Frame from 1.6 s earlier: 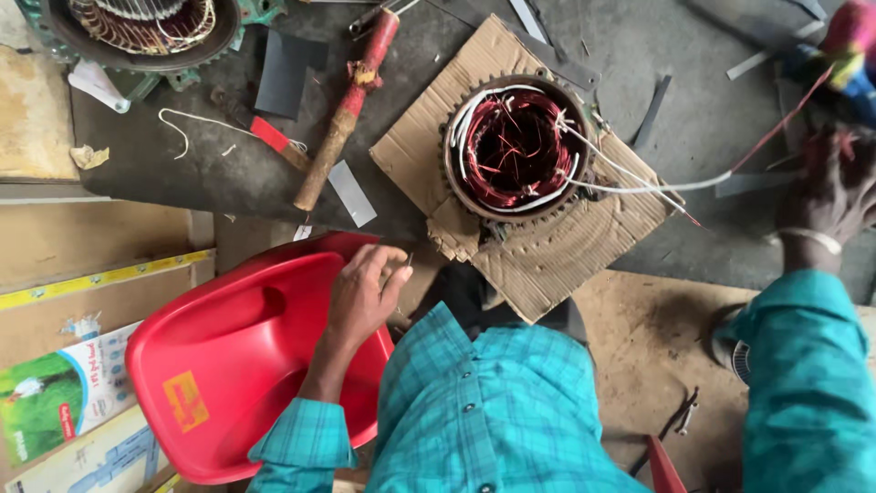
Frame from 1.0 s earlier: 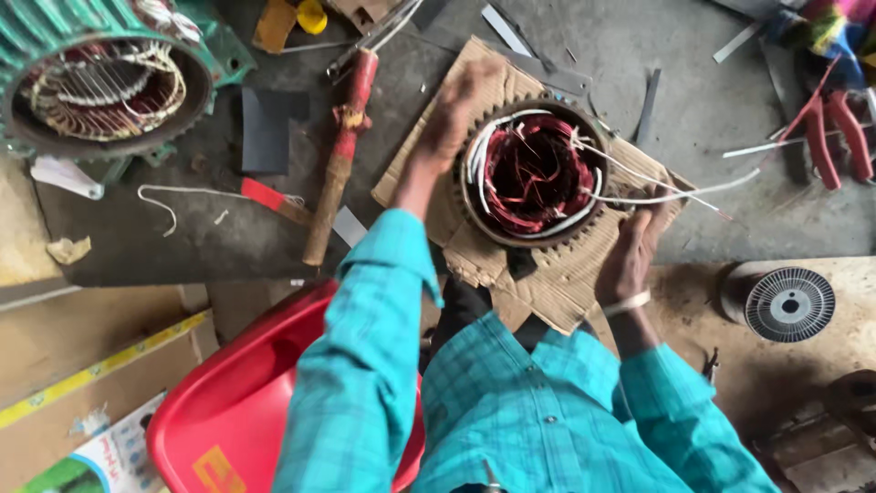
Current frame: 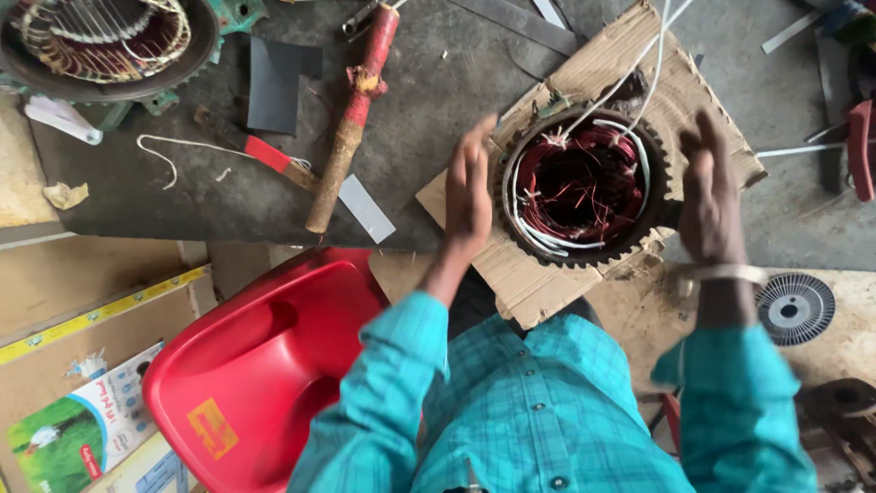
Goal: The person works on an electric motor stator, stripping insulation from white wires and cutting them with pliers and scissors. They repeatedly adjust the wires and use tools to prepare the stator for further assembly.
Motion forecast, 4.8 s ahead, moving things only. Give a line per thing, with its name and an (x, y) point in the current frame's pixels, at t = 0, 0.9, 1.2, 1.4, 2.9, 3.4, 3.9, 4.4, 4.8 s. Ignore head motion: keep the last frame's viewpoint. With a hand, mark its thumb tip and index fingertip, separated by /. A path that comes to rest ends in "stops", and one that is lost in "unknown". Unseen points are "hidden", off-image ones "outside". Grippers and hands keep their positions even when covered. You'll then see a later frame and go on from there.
left hand: (474, 149)/(487, 120) (530, 244)/(514, 220) (583, 198)/(603, 158) (584, 184)/(616, 129) (538, 235)/(554, 213) (545, 176)/(551, 178) (527, 316)/(540, 310) (543, 261)/(556, 254) (669, 61)/(674, 23)
right hand: (707, 152)/(707, 113) (716, 104)/(709, 87) (699, 279)/(699, 273) (683, 293)/(683, 280) (730, 168)/(733, 155) (860, 194)/(864, 180) (579, 236)/(607, 208) (689, 262)/(666, 262) (669, 284)/(646, 278)

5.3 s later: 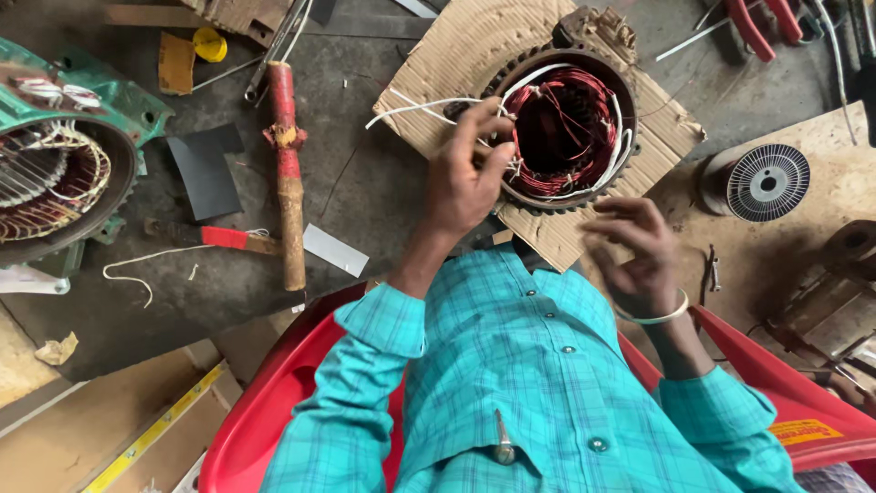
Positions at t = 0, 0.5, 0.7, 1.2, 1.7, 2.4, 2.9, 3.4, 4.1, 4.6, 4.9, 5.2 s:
left hand: (508, 139)/(500, 103) (507, 223)/(525, 204) (524, 202)/(534, 182) (563, 135)/(588, 114) (558, 15)/(551, 11) (538, 218)/(549, 180) (504, 222)/(519, 198) (519, 206)/(532, 183) (546, 235)/(547, 220) (498, 228)/(509, 214) (481, 243)/(512, 229) (480, 270)/(482, 267)
right hand: (584, 241)/(582, 226) (797, 276)/(691, 168) (718, 168)/(664, 153) (589, 273)/(590, 239) (725, 244)/(655, 218) (602, 150)/(594, 125) (755, 59)/(760, 60) (623, 244)/(630, 218) (555, 237)/(563, 243) (561, 236)/(562, 209) (523, 205)/(509, 172) (518, 212)/(505, 196)

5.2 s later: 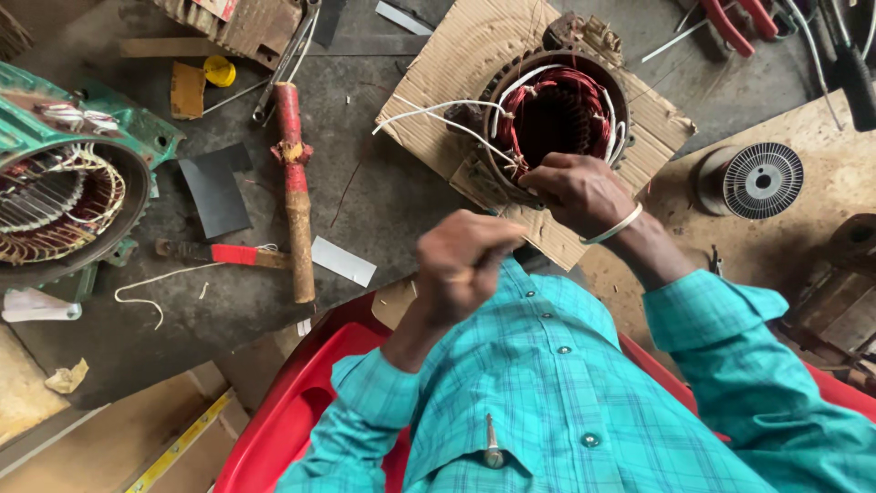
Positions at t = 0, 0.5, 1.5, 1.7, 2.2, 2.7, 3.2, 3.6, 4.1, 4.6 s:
red-handled pliers: (732, 11) (732, 11) outside outside (677, 246) (562, 253) (549, 245) (549, 238) (561, 259) (777, 163)
left hand: (514, 236)/(517, 232) (526, 210)/(522, 220) (494, 233)/(491, 236) (497, 229)/(498, 232) (503, 226)/(503, 221) (498, 230)/(500, 223) (505, 233)/(506, 225) (504, 222)/(503, 218) (406, 189)/(406, 185) (381, 232)/(358, 219)
right hand: (538, 196)/(525, 181) (534, 207)/(518, 195) (734, 78)/(745, 60) (737, 93)/(745, 81) (718, 288)/(690, 275) (611, 310)/(608, 307) (577, 293)/(567, 286) (560, 275)/(553, 266) (587, 297)/(577, 289) (768, 187)/(765, 196)

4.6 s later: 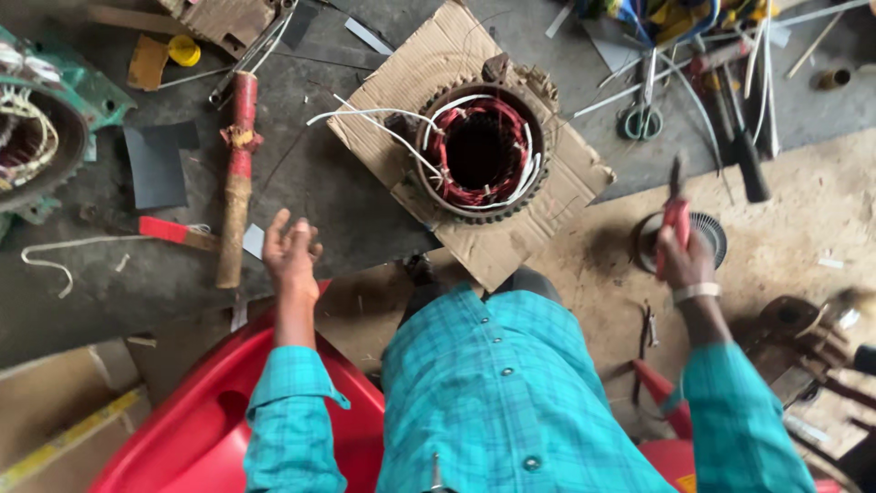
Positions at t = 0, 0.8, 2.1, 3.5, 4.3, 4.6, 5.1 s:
red-handled pliers: (676, 212) (652, 124) stops
green-handled scissors: (643, 108) (623, 111) (503, 134) (484, 228) (467, 210) (447, 204) (482, 205)
left hand: (308, 226)/(288, 211) (376, 321)/(371, 311) (407, 223)/(407, 192) (416, 211)/(426, 203) (429, 211)/(436, 206) stops
right hand: (665, 231)/(665, 240) (619, 116)/(635, 79) (515, 149)/(502, 154) (463, 233)/(481, 225) (447, 225)/(459, 197) (434, 225)/(448, 194) (442, 226)/(457, 215)

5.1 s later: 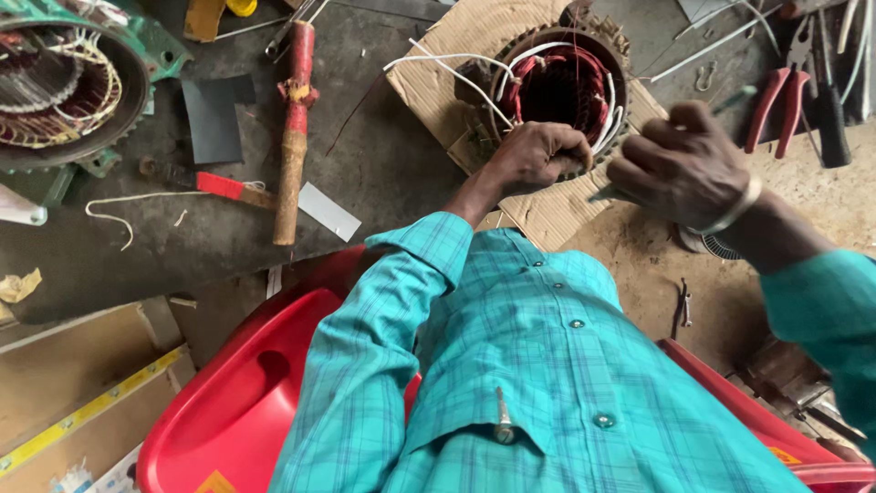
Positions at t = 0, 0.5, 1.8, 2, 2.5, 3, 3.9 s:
green-handled scissors: (657, 157) (641, 188) (615, 159) (674, 154) (649, 149) (629, 172) (606, 152)
right hand: (598, 183)/(621, 170) (606, 180)/(628, 169) (593, 180)/(613, 161) (628, 176)/(662, 156) (604, 162)/(630, 161) (593, 178)/(616, 151) (588, 183)/(608, 161)

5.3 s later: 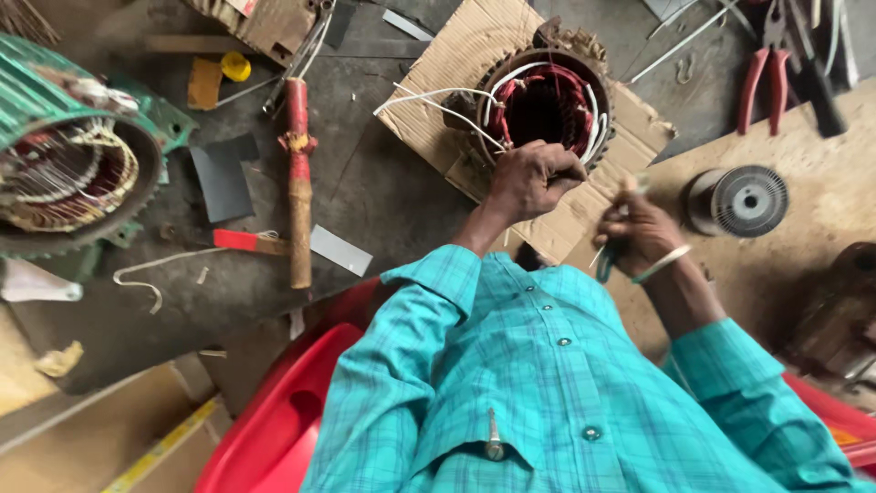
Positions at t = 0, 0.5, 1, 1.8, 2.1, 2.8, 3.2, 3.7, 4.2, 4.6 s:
green-handled scissors: (612, 244) (634, 185) (621, 168) (662, 168) (620, 198) (618, 194) (644, 211) (620, 178) (643, 181) (656, 175)
left hand: (579, 182)/(576, 177) (586, 186)/(584, 179) (588, 179)/(592, 171) (589, 184)/(589, 175) (591, 178)/(590, 173) (593, 176)/(592, 170) stops
right hand: (625, 168)/(612, 191) (596, 206)/(622, 183) (608, 185)/(625, 160) (618, 181)/(633, 164) (597, 195)/(617, 182) (598, 183)/(605, 177) (637, 180)/(640, 182) (601, 194)/(624, 170) (616, 201)/(643, 169) (624, 188)/(650, 170)

